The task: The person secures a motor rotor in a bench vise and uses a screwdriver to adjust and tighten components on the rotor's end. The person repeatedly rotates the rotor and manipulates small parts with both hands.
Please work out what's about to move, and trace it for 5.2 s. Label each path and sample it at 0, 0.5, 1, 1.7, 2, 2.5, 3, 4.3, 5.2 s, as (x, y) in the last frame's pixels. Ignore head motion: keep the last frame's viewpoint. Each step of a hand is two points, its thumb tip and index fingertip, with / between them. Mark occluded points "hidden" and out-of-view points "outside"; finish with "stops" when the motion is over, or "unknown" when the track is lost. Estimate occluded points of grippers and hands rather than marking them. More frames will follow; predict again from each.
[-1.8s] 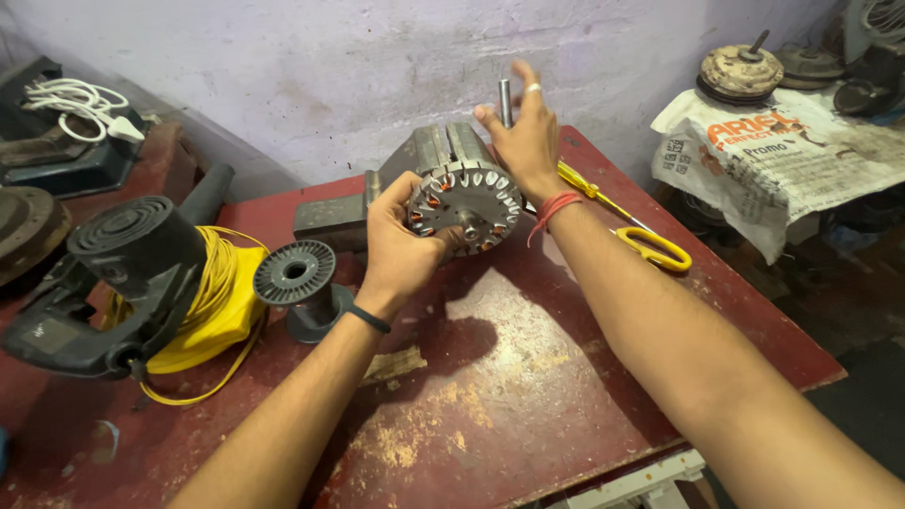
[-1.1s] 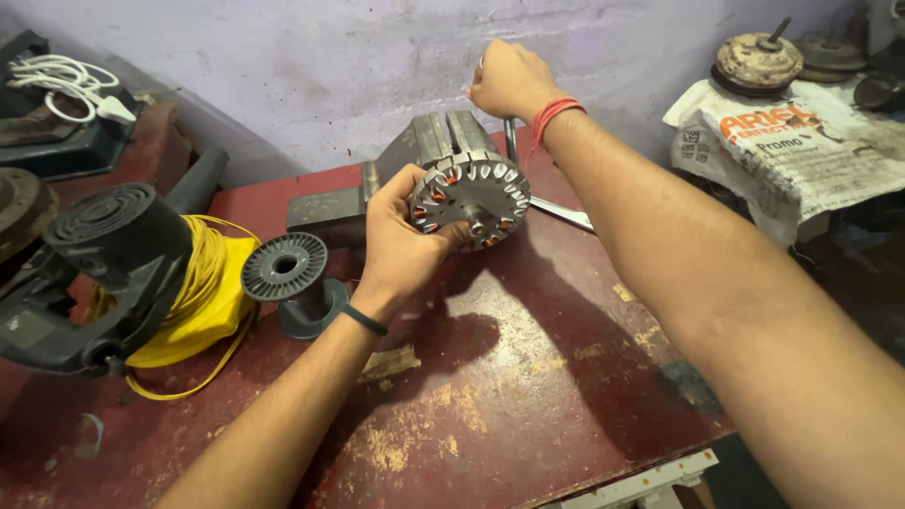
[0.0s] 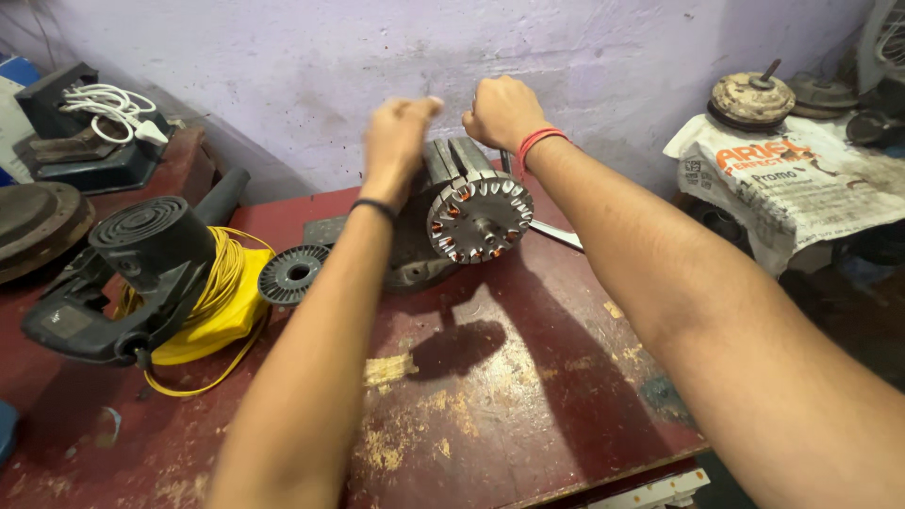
steel vise handle rod: (505, 156) (506, 160) (507, 165) (496, 122) (491, 103) (500, 130) (500, 139) (502, 151) (505, 148)
left hand: (438, 95)/(434, 107) (461, 136)/(449, 166) (462, 141)/(446, 172) (464, 140)/(450, 170) (459, 141)/(449, 168) (458, 137)/(447, 163) (455, 136)/(442, 161) (442, 95)/(434, 94) (414, 263)/(395, 275)
right hand: (466, 115)/(486, 116) (450, 95)/(464, 74) (448, 100)/(457, 102) (452, 103)/(458, 105) (463, 94)/(456, 103) (471, 129)/(470, 152) (497, 167)/(485, 177) (505, 193)/(508, 181) (538, 174)/(539, 170)

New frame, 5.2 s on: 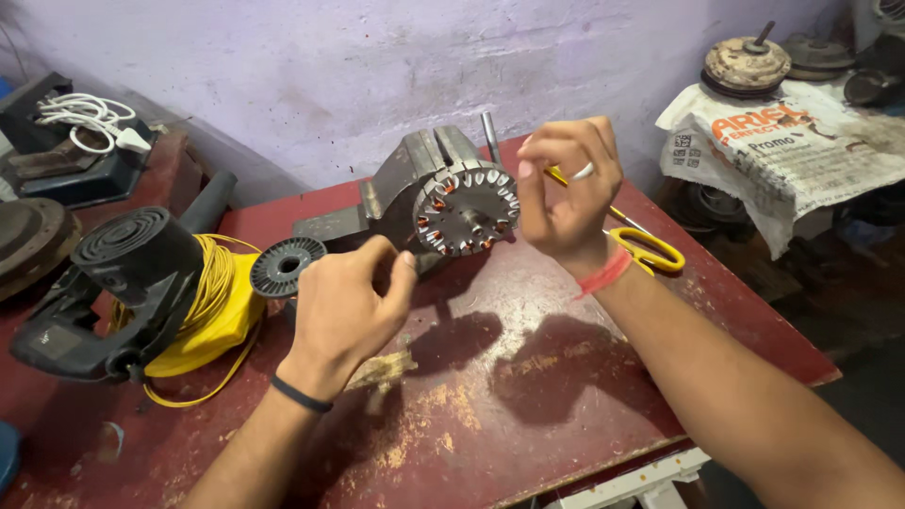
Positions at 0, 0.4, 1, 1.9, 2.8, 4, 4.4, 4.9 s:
black plastic wire spool: (288, 271) (288, 271) (341, 279) (379, 303) (382, 311) (384, 310) (384, 312) (377, 306)
left hand: (408, 257)/(390, 270) (407, 291)/(416, 264) (364, 267)/(337, 244) (409, 306)/(385, 262) (417, 265)/(397, 263) (420, 270)/(397, 263) (420, 270)/(402, 257) (377, 245)/(364, 194)
right hand: (528, 159)/(528, 155) (443, 227)/(446, 217) (451, 233)/(452, 235) (515, 229)/(505, 227) (484, 190)/(488, 111) (473, 178)/(493, 123) (470, 180)/(496, 130) (466, 195)/(477, 171)

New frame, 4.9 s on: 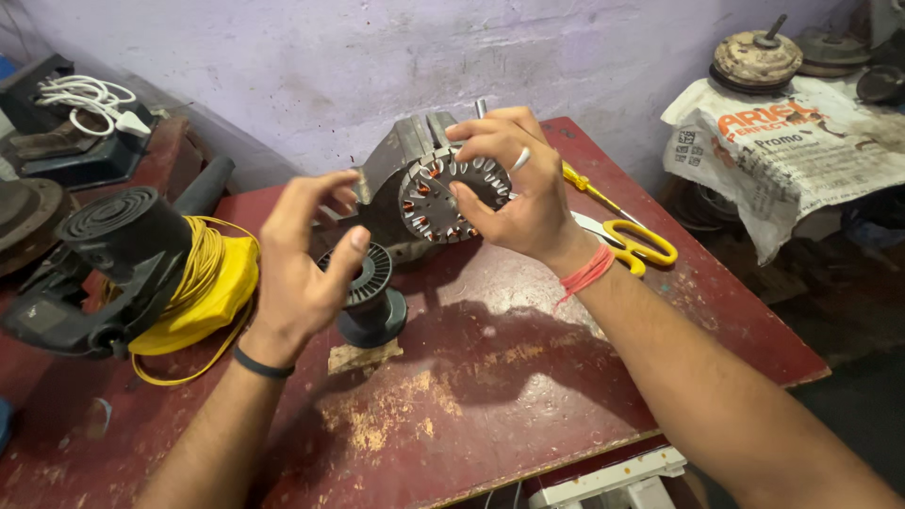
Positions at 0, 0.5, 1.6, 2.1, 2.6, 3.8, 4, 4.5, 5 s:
left hand: (365, 230)/(354, 180) (396, 155)/(434, 101) (422, 159)/(459, 126) (420, 164)/(460, 127) (424, 165)/(454, 128) (400, 142)/(398, 94) (404, 154)/(412, 131) (463, 258)/(457, 247) (447, 141)/(444, 165)
right hand: (458, 184)/(468, 158) (466, 175)/(462, 164) (468, 169)/(472, 162) (470, 173)/(472, 161) (478, 177)/(478, 154) (490, 182)/(481, 158) (474, 195)/(459, 185) (484, 201)/(468, 199) (449, 194)/(458, 180)

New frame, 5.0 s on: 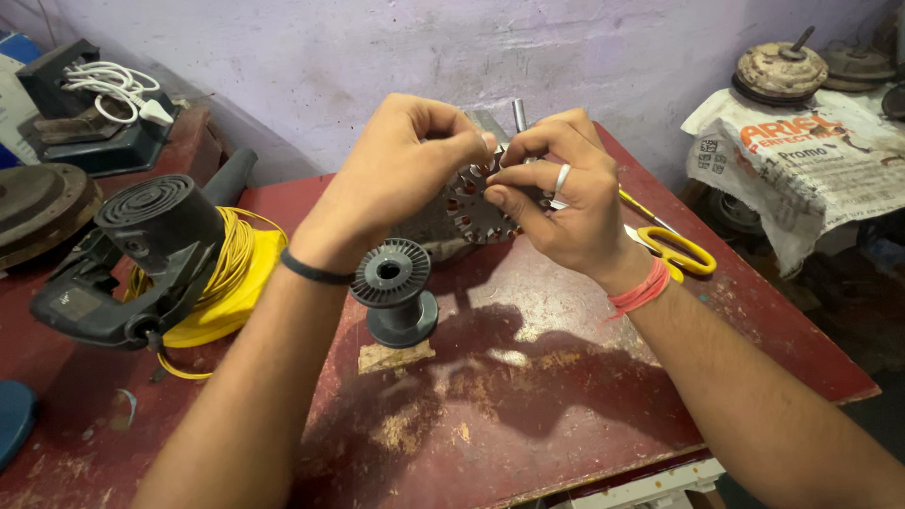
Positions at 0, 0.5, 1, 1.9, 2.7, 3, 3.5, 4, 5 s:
left hand: (487, 140)/(481, 164) (474, 129)/(471, 146) (465, 139)/(479, 128) (461, 135)/(477, 127) (461, 126)/(482, 139) (457, 124)/(482, 117) (459, 136)/(488, 129) (473, 144)/(500, 127) (453, 124)/(471, 123)
right hand: (486, 194)/(496, 180) (481, 190)/(499, 170) (487, 187)/(498, 171) (455, 216)/(436, 195) (476, 219)/(475, 219) (478, 199)/(479, 195) (486, 200)/(481, 199) stops

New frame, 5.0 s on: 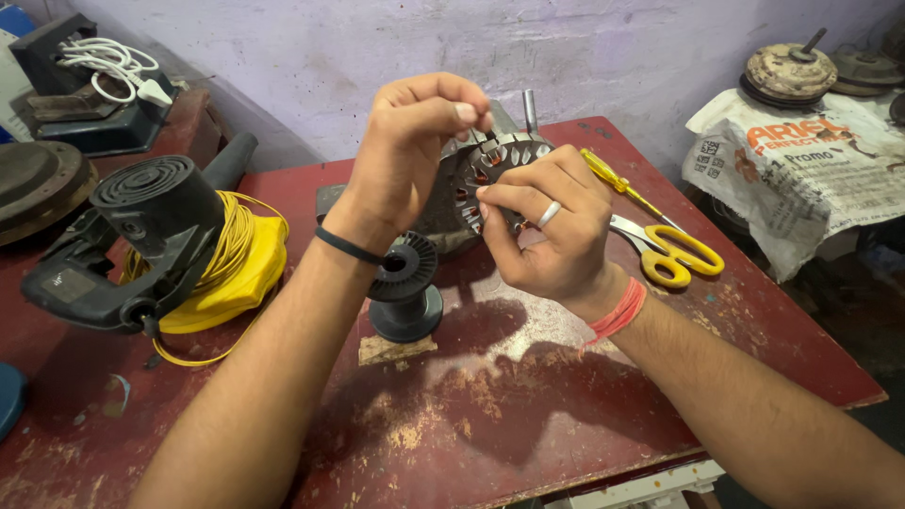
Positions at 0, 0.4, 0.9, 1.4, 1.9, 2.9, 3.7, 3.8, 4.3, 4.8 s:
left hand: (462, 114)/(481, 112) (450, 109)/(471, 121) (477, 116)/(480, 97) (468, 125)/(461, 116) (475, 127)/(471, 131) (481, 136)/(462, 136) (482, 156)/(494, 111) (486, 156)/(496, 113) (495, 157)/(489, 118) (465, 176)/(488, 146)
right hand: (488, 197)/(486, 198) (492, 206)/(495, 203) (500, 213)/(503, 210) (500, 212)/(502, 209) (517, 221)/(526, 224) (528, 236)/(544, 237) (515, 264)/(535, 258) (517, 266)/(536, 260) (511, 270)/(529, 266) (535, 270)/(557, 257)

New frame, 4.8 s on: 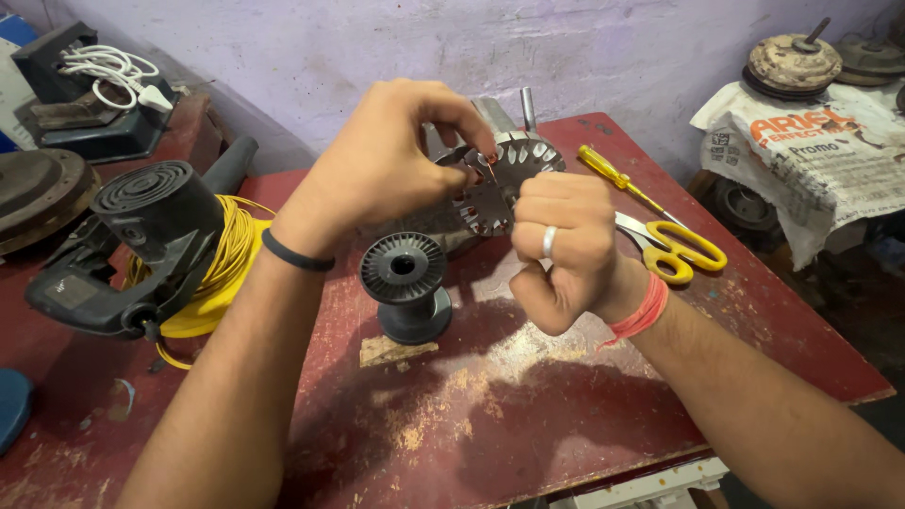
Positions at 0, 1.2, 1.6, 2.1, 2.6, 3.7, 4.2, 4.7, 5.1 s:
black plastic wire spool: (407, 286) (381, 306) stops
left hand: (463, 175)/(486, 145) (389, 311)/(385, 244) (454, 264)/(427, 227) (498, 210)/(487, 206) (507, 164)/(502, 173) (472, 115)/(487, 132) (468, 98)/(490, 135) (482, 120)/(489, 136) (478, 128)/(481, 146)
right hand: (535, 268)/(556, 255) (555, 253)/(559, 244) (559, 247)/(573, 241) (546, 227)/(535, 226) (500, 170)/(503, 165) (476, 193)/(474, 175) (453, 210)/(448, 200) (480, 214)/(491, 215) (491, 213)/(501, 217)

